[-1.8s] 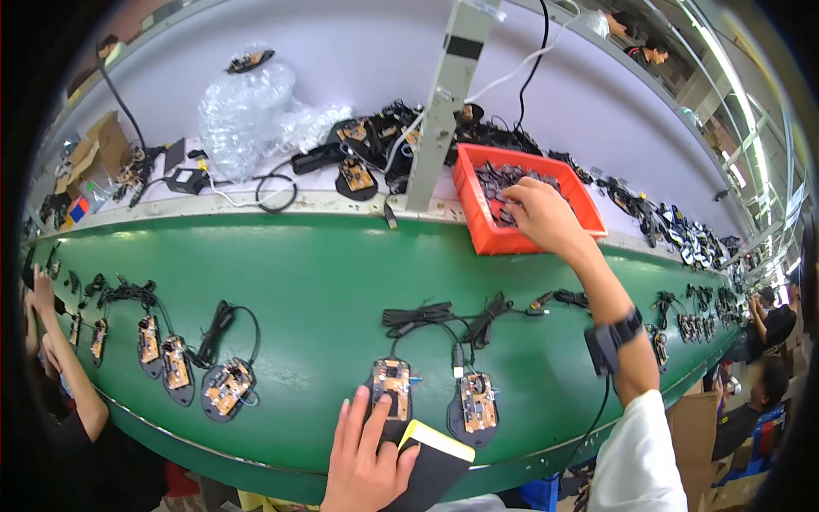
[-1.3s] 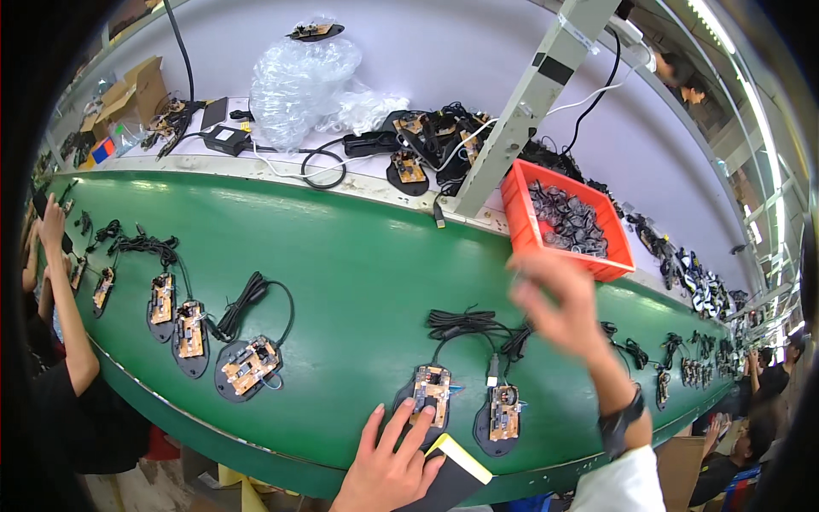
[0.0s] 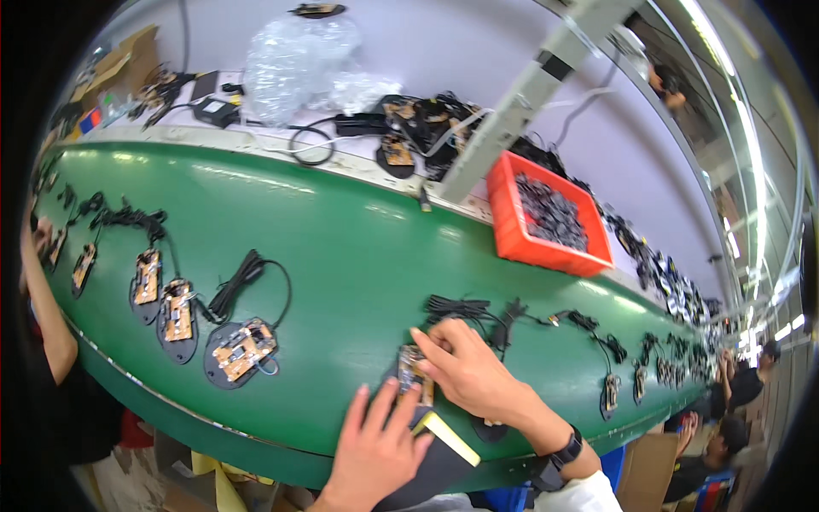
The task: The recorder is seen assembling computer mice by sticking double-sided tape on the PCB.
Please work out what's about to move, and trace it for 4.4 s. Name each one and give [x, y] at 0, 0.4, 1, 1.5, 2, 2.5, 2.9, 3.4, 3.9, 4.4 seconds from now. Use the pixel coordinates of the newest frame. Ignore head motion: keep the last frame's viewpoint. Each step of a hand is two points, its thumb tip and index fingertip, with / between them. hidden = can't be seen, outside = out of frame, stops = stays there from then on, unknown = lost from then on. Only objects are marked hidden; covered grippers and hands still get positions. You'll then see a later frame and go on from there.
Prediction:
black tape sheet with yellow backing: [438, 456] [406, 458] [386, 476] [364, 477] [355, 477] [349, 467] [449, 499] [474, 489] [467, 477] [466, 478]
wired mouse base with PCB: [412, 374] [384, 369] [423, 376] stops
wired mouse base with PCB: [490, 425] [496, 403] [484, 402] stops
small scroll wheel: [416, 352] [398, 348] [440, 351] stops
small black tape strip: hidden hidden hidden hidden hidden [410, 479] [474, 415] stops
left hand: [424, 439]/[399, 433] [387, 430]/[362, 435] [359, 471]/[334, 480] [350, 480]/[320, 470] [328, 477]/[309, 462] [319, 456]/[304, 447] outside/[409, 495] [451, 504]/[428, 491] [459, 477]/[434, 471] [455, 479]/[430, 474]
right hand: [419, 375]/[414, 334] [495, 425]/[502, 377] [415, 479]/[417, 444] [403, 485]/[405, 446] [400, 479]/[406, 448] [414, 491]/[423, 484] [485, 412]/[486, 403] [479, 419]/[476, 408] [478, 419]/[477, 408] [478, 422]/[483, 397]

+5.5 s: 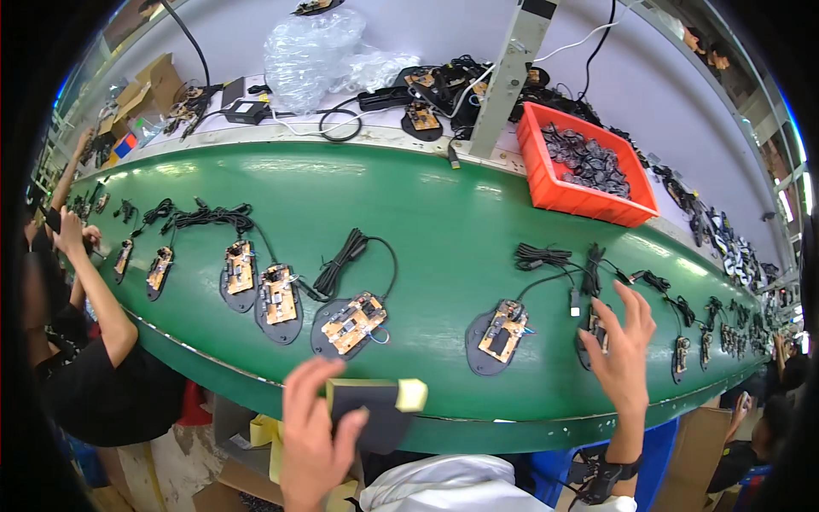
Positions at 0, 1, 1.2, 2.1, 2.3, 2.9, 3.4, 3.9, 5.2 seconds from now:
black tape sheet with yellow backing: [375, 410] [432, 412] [432, 421] [442, 411] [443, 411] [443, 414] [437, 426] [370, 415] [452, 426]
wired mouse base with PCB: [351, 325] [416, 337] [417, 335] [422, 335] [425, 336] [431, 338] [440, 335] stops
small scroll wheel: hidden hidden [562, 140] [409, 310] [413, 309] [425, 309] [448, 313] stops
left hand: [363, 412]/[336, 411] [414, 409]/[406, 388] [417, 423]/[408, 403] [436, 403]/[410, 397] [437, 405]/[411, 400] [439, 405]/[415, 400] [418, 421]/[406, 406] [356, 404]/[354, 396] [447, 418]/[420, 403]
right hand: [586, 339]/[599, 305] [559, 166]/[564, 154] [569, 146]/[569, 133] [432, 331]/[432, 309] [437, 328]/[440, 305] [444, 330]/[440, 297] [547, 207]/[546, 193] [399, 410]/[397, 380] [453, 355]/[448, 343]

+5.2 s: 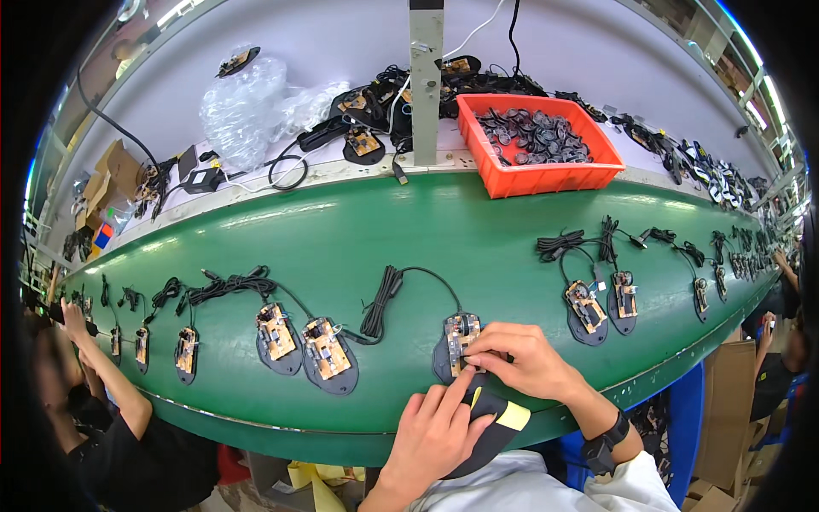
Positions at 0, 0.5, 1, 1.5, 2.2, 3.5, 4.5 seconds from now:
black tape sheet with yellow backing: [491, 425] [494, 425] [498, 428] [422, 418] [464, 424] [464, 420] [412, 442]
wired mouse base with PCB: [459, 346] [459, 346] [459, 346] [488, 349] [593, 324] stops
wired mouse base with PCB: [328, 355] [328, 355] [328, 355] [351, 342] [426, 345] [434, 345] [452, 346]
left hand: [485, 419]/[457, 412] [488, 416]/[462, 410] [491, 418]/[464, 415] [405, 404]/[380, 412] [450, 416]/[431, 405] [459, 402]/[431, 398] [398, 415]/[384, 436]
right hand: [475, 360]/[468, 350] [476, 351]/[488, 300] [487, 352]/[498, 292] [488, 376]/[479, 342] [513, 144]/[513, 139] [440, 330]/[429, 305] [420, 426]/[418, 404]

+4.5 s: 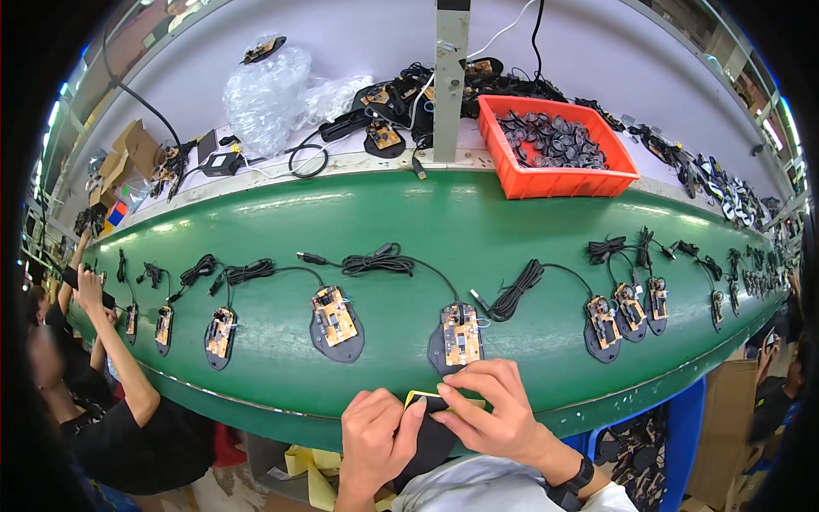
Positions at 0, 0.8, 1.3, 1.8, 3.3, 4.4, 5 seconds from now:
black tape sheet with yellow backing: [431, 429] [432, 430] [435, 433] [488, 452] [497, 442] [503, 440] [451, 434]
wired mouse base with PCB: [458, 338] [458, 338] [458, 338] [458, 338] [458, 338] [511, 337] [529, 339]
wired mouse base with PCB: [335, 321] [335, 321] [335, 321] [335, 321] [335, 321] [335, 321] [406, 359]
small scroll wheel: [459, 315] [459, 315] [459, 315] [459, 315] [459, 315] [510, 315] [530, 308]
small black tape strip: hidden hidden [440, 425] [485, 347] [498, 344] [514, 347] [538, 336]
left hand: [419, 403]/[404, 423] [424, 406]/[411, 410] [414, 403]/[400, 417] [475, 422]/[465, 418] [495, 402]/[480, 399] [505, 410]/[492, 402] [435, 397]/[419, 387]
right hand: [440, 414]/[441, 392] [438, 420]/[441, 398] [437, 434]/[441, 424] [493, 347]/[487, 333] [499, 334]/[522, 286] [524, 364]/[533, 298] [538, 152]/[541, 146]

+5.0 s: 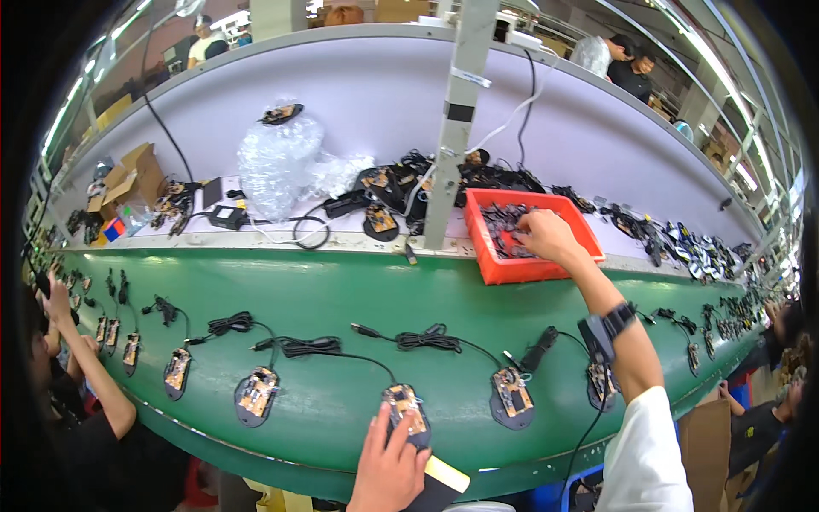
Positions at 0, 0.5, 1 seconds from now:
wired mouse base with PCB: [404, 415] [376, 408] [371, 416]
small scroll wheel: [517, 233] [475, 254] [408, 384]
left hand: [424, 452]/[409, 444] [418, 455]/[399, 458] [430, 453]/[409, 454]
right hand: [520, 239]/[522, 233] [487, 261]/[471, 246] [427, 397]/[408, 383]

